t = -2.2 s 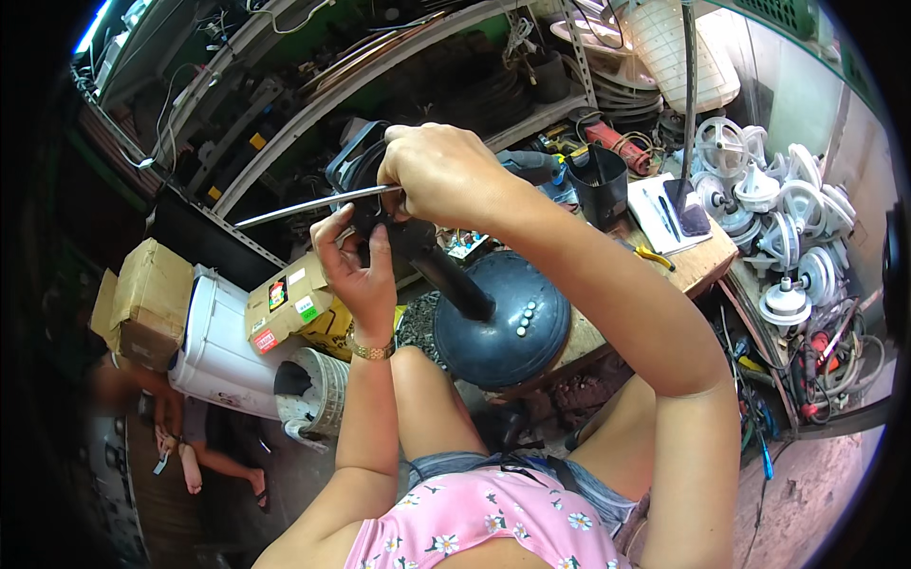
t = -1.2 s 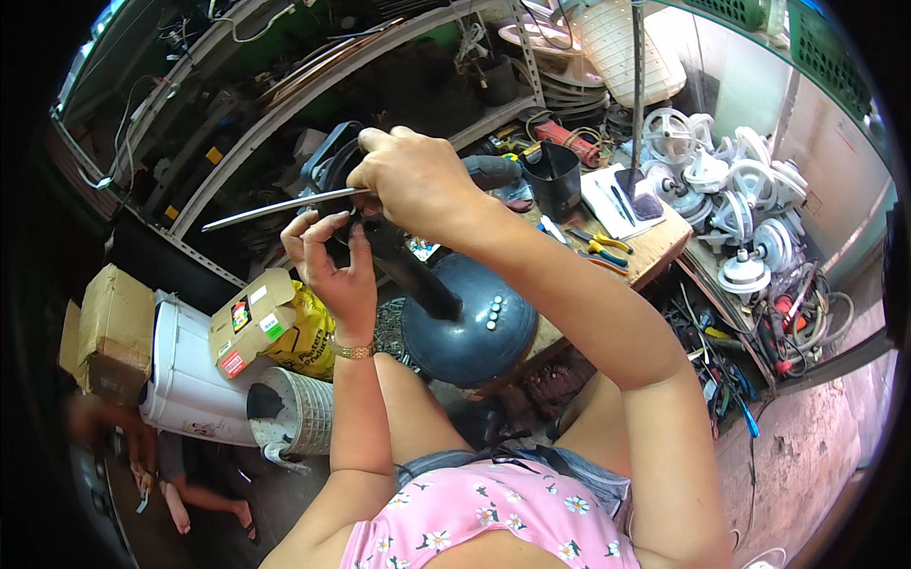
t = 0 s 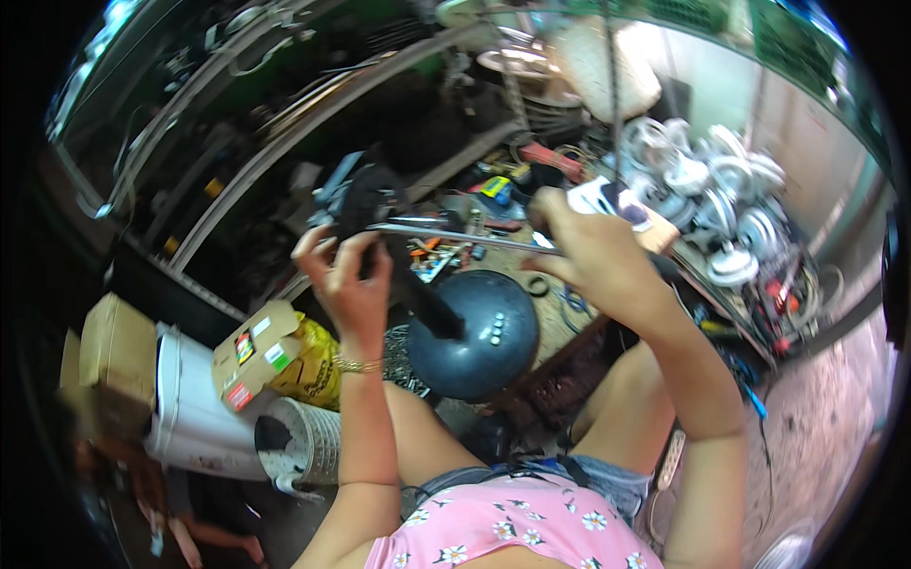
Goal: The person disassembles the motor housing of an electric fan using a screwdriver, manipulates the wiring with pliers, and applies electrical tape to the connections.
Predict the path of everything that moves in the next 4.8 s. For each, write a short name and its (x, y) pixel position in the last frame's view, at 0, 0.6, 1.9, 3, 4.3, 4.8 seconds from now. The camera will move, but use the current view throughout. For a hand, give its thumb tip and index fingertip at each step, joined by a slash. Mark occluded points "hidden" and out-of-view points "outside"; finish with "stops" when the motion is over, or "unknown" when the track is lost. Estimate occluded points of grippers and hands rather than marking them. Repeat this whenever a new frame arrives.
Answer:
black electric fan with round base: (403, 284) (395, 288) (396, 290) (379, 295) stops
long blue and black screwdriver: (530, 249) (514, 256) (517, 240) (511, 246) (521, 273) (517, 290)
left hand: (375, 250)/(370, 237) (377, 254)/(372, 243) (378, 254)/(364, 237) (442, 266)/(453, 246) (355, 289)/(315, 283) (333, 226)/(306, 195)
right hand: (525, 268)/(551, 218) (526, 261)/(522, 254) (498, 244)/(505, 236) (480, 246)/(485, 237) (642, 312)/(656, 274) (649, 331)/(663, 266)

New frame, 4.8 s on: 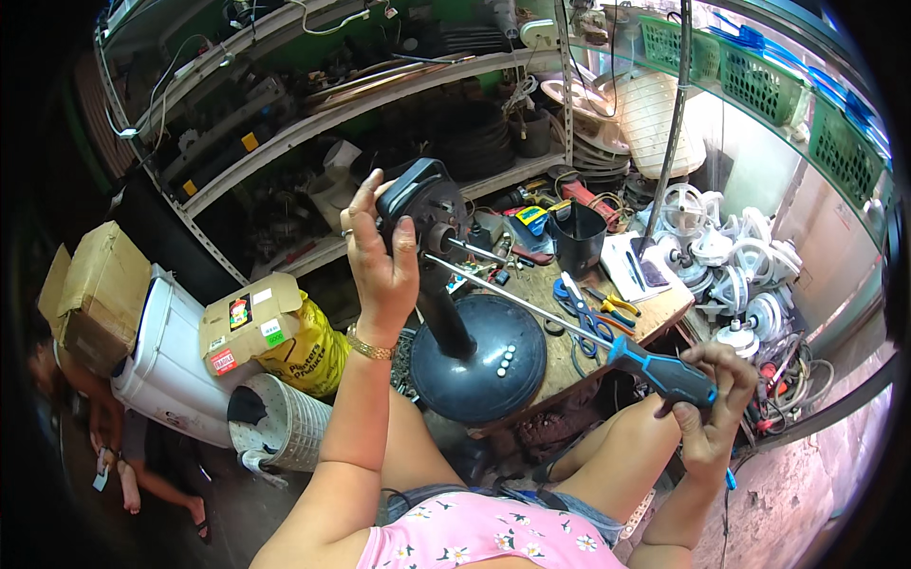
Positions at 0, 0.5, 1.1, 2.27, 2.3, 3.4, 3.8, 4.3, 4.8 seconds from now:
long blue and black screwdriver: (576, 330) (571, 336) (562, 339) (576, 298) (575, 298) (585, 285) (586, 286) (584, 295) (579, 284)
left hand: (400, 215)/(377, 174) (386, 198)/(424, 169) (402, 215)/(418, 164) (401, 217)/(421, 178) (401, 217)/(421, 178) (407, 217)/(413, 170) (403, 217)/(410, 175) stops
right hand: (690, 395)/(710, 339) (637, 416)/(646, 377) (652, 392)/(631, 373) (636, 368)/(642, 333) (636, 368)/(641, 333) (667, 341)/(662, 308) (662, 350)/(669, 313) (662, 327)/(648, 327) (651, 339)/(655, 306)

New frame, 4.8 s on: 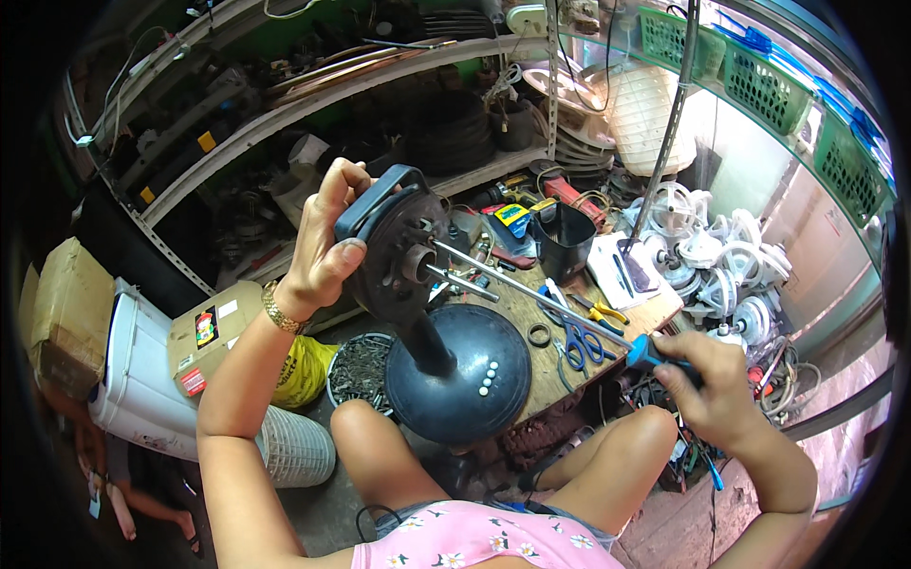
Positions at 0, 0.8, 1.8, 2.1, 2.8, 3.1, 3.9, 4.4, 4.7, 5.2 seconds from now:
black electric fan with round base: (411, 326) (428, 330) (460, 361) (462, 359) (465, 349) (465, 349) (465, 349) (465, 349) (466, 359) (471, 352)
long blue and black screwdriver: (575, 316) (703, 410) (674, 382) hidden hidden hidden hidden hidden hidden hidden
black plastic motor cover: (562, 240) (562, 240) (562, 240) (562, 240) (578, 215) (641, 324) (589, 374) (442, 330) (437, 317) (460, 298)
left hand: (361, 254)/(374, 191) (334, 181)/(381, 180) (344, 130)/(387, 110) (367, 188)/(389, 171) (423, 178)/(467, 90) (614, 422)/(651, 352) (454, 409)/(412, 384) (371, 323)/(337, 280) (357, 260)/(371, 210) (371, 238)/(393, 202)
right hand: (654, 378)/(660, 343) (708, 440)/(716, 427) (685, 401)/(688, 395) (656, 334)/(658, 325) (581, 245)/(603, 229) (661, 367)/(689, 327) (595, 471)/(708, 359) (473, 415)/(542, 313) (473, 397)/(533, 278) (481, 395)/(541, 266)

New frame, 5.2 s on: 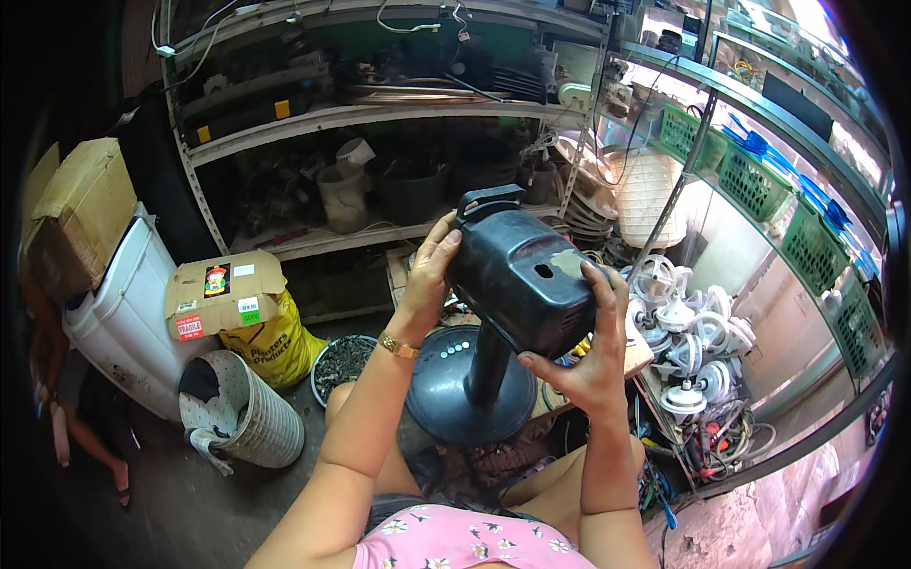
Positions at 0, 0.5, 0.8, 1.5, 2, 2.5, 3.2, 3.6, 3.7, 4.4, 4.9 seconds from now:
black electric fan with round base: (492, 346) (494, 351) (491, 352) (494, 346) (494, 348) (492, 344) (490, 351) (485, 339) (485, 341) (480, 423) (477, 427)
black plastic motor cover: (524, 282) (572, 269) (581, 269) (532, 276) (503, 282) (481, 277) (543, 288) (537, 289) (533, 288) (420, 384) (427, 380)
left hand: (453, 232)/(466, 212) (469, 218)/(484, 208) (479, 210)/(490, 211) (455, 224)/(472, 206) (465, 303)/(466, 270) (463, 280)/(465, 250) (431, 260)/(447, 229) (476, 193)/(485, 190) (469, 187)/(483, 188) (364, 362)/(381, 357) (377, 379)/(383, 367)
right hand: (523, 356)/(588, 263) (526, 361)/(584, 264) (520, 357)/(576, 273) (528, 346)/(585, 267) (525, 349)/(583, 271) (527, 347)/(583, 267) (501, 382)/(625, 264) (463, 374)/(497, 340) (466, 375)/(496, 341) (538, 473)/(521, 422) (521, 471)/(510, 427)

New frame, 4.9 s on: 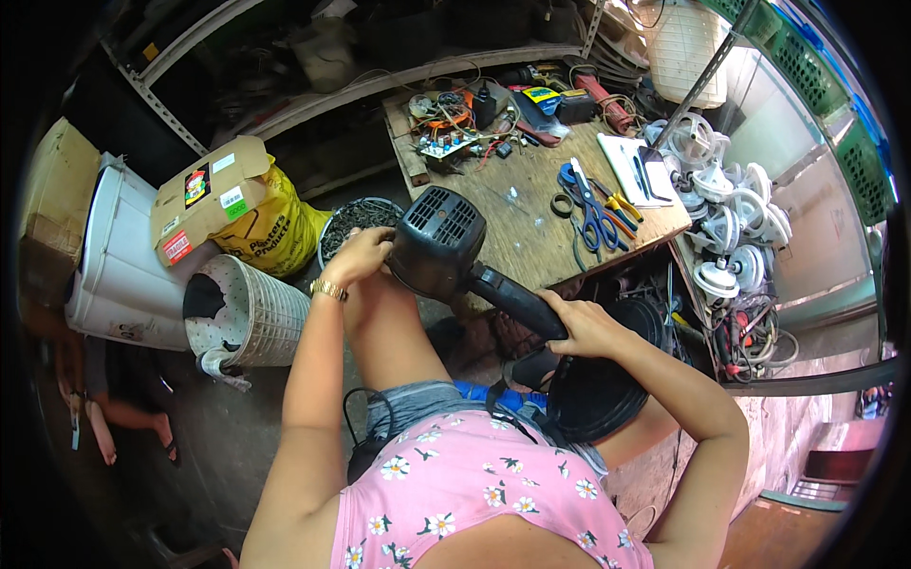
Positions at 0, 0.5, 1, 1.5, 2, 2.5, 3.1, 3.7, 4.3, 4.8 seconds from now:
long blue and black screwdriver: hidden hidden hidden hidden hidden hidden (670, 304) (688, 311) (626, 120) (504, 101)
black plastic motor cover: (437, 242) (435, 237) (436, 236) (438, 230) (443, 230) (443, 229) (418, 234) (427, 230) (442, 230) (441, 230)
left hand: (384, 246)/(390, 230) (385, 239)/(398, 228) (394, 190)/(427, 196) (401, 196)/(425, 201) (407, 195)/(430, 200) (401, 199)/(419, 199) (381, 206)/(405, 209) (391, 201)/(411, 202) (415, 198)/(431, 192) (414, 199)/(433, 198)
right hand: (552, 348)/(540, 294) (546, 335)/(534, 286) (544, 329)/(535, 281) (468, 265)/(489, 197) (453, 255)/(481, 194) (451, 259)/(481, 196) (676, 345)/(680, 349) (712, 328)/(725, 317) (676, 72)/(697, 44) (518, 51)/outside

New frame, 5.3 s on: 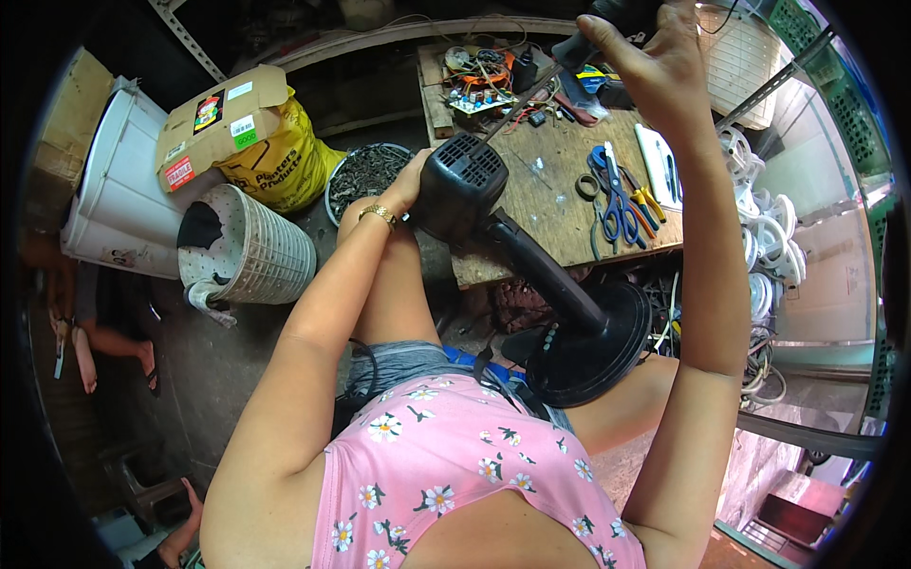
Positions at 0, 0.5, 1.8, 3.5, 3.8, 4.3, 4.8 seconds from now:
black electric fan with round base: (527, 259) (521, 258) (522, 258) (524, 256) (507, 246) (652, 219) (537, 137)
long blue and black screwdriver: (555, 68) (510, 59) (528, 62) (691, 350) hidden hidden hidden
black plastic motor cover: (460, 188) (453, 186) (454, 186) (461, 183) (446, 181) (603, 84) outside
left hand: (439, 149)/(460, 157) (433, 149)/(453, 149) (425, 143)/(452, 150) (404, 174)/(411, 165) (405, 180)/(416, 162) (454, 76)/(466, 38) unknown
right hand: (580, 12)/outside outside outside (692, 364)/(695, 369) (536, 300)/(563, 255) (640, 278)/(660, 208) (507, 182)/(478, 112)

